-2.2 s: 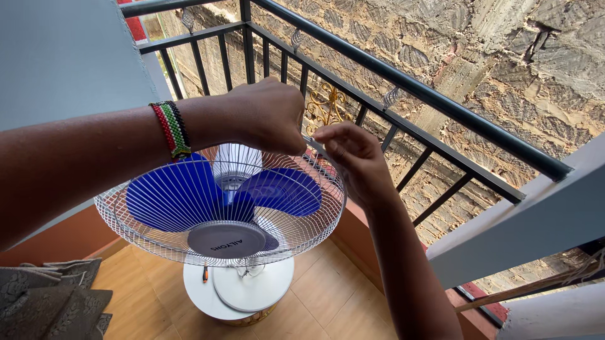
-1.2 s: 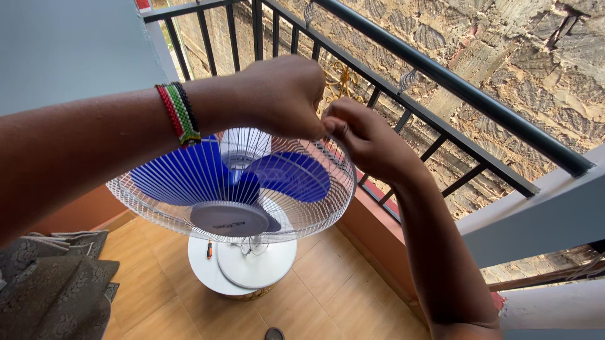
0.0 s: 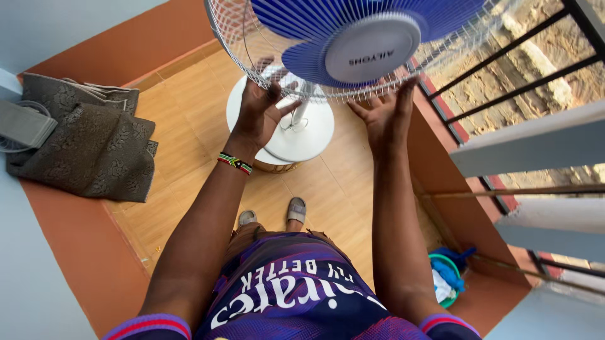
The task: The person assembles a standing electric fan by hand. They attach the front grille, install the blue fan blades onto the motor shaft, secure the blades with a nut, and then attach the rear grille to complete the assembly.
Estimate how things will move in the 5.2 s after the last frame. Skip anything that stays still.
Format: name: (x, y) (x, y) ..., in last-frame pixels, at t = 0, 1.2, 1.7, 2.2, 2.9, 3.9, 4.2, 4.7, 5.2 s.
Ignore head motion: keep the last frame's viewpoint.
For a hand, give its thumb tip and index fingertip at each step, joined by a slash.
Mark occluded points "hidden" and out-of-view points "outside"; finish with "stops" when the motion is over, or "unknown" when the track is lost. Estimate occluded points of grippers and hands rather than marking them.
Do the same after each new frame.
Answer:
white standing fan with blue blades: (354, 38) (327, 64) stops
orange and black screwdriver: (253, 130) (253, 130) (253, 130) (253, 130) (216, 125) (41, 255) outside outside outside
small metal screwdriver bit: hidden hidden (260, 116) (260, 116) (232, 121) hidden hidden hidden hidden
left hand: (273, 86)/(272, 61) (257, 111)/(259, 108) (226, 142)/(231, 143) (239, 143)/(240, 141) (213, 128)/(209, 120) (69, 241)/(0, 240) outside outside outside
right hand: (421, 82)/(412, 74) (363, 112)/(362, 106) (258, 140)/(257, 138) (251, 136)/(254, 133) (223, 134)/(223, 132) (68, 204)/(63, 190) outside outside outside

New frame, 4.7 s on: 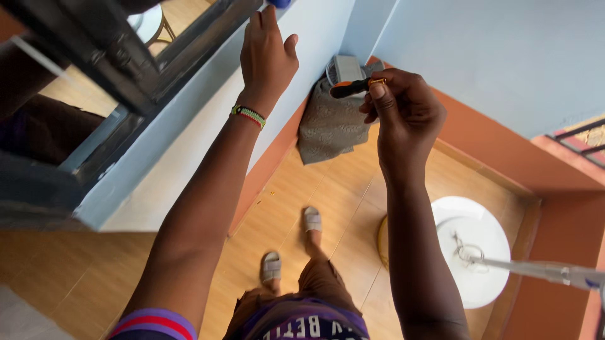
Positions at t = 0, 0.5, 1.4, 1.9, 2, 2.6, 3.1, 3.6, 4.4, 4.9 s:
orange and black screwdriver: (356, 88) (318, 68) (385, 128) (372, 152) (377, 153) (404, 195) (426, 228) (360, 160) (248, 127) (383, 214)
blue screwdriver bit holder: (279, 3) (241, 14) (362, 139) (366, 161) (369, 161) (413, 210) (459, 258) (383, 187) (223, 132) (384, 222)
clear plastic cap: hidden (259, 3) hidden hidden hidden hidden hidden hidden (245, 38) (436, 242)
small metal screwdriver bit: hidden hidden hidden hidden hidden (424, 213) (424, 238) hidden hidden hidden
left hand: (294, 34)/(276, 9) (258, 26)/(231, 12) (373, 155)/(364, 128) (374, 176)/(374, 148) (373, 179)/(374, 150) (409, 228)/(420, 199) (451, 276)/(467, 245) (387, 209)/(388, 177) (240, 147)/(226, 116) (382, 239)/(398, 212)
right hand: (376, 84)/(374, 80) (323, 49)/(323, 46) (420, 118)/(419, 113) (395, 155)/(391, 143) (400, 159)/(399, 144) (463, 231)/(469, 230) (471, 271)/(491, 276) (395, 218)/(414, 185) (238, 52)/(249, 19) (427, 263)/(471, 231)

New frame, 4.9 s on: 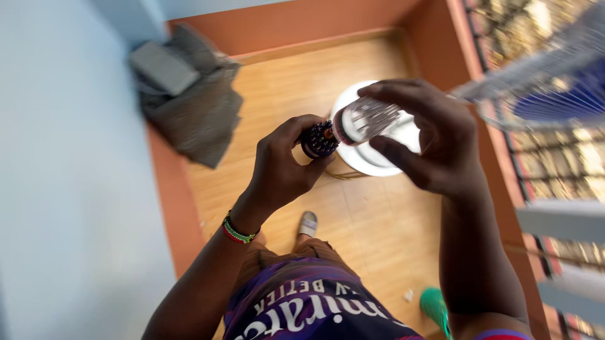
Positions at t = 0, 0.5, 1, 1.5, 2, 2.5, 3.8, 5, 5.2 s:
white standing fan with blue blades: (548, 85) (548, 85) (548, 85) (548, 85) (548, 85) (548, 85) (548, 85) (575, 119) (573, 118)
blue screwdriver bit holder: (320, 140) (501, 186) (529, 195) (496, 173) (529, 149) (436, 46) (391, 64) (450, 39) (450, 39)
clear plastic cap: (367, 119) (498, 183) (495, 185) (470, 175) (478, 149) (415, 69) (378, 82) (451, 39) (451, 39)
left hand: (331, 154)/(323, 123) (457, 195)/(463, 163) (457, 193)/(463, 164) (436, 187)/(442, 159) (451, 163)/(465, 140) (405, 82)/(418, 60) (376, 75)/(388, 75) outside/(577, 85) (604, 63)/(576, 78)
right hand: (368, 140)/(374, 86) (484, 197)/(495, 165) (471, 191)/(506, 162) (461, 184)/(482, 161) (476, 153)/(501, 127) (412, 81)/(433, 60) (392, 94)/(407, 89) (536, 65)/(588, 63) (533, 67)/(585, 62)

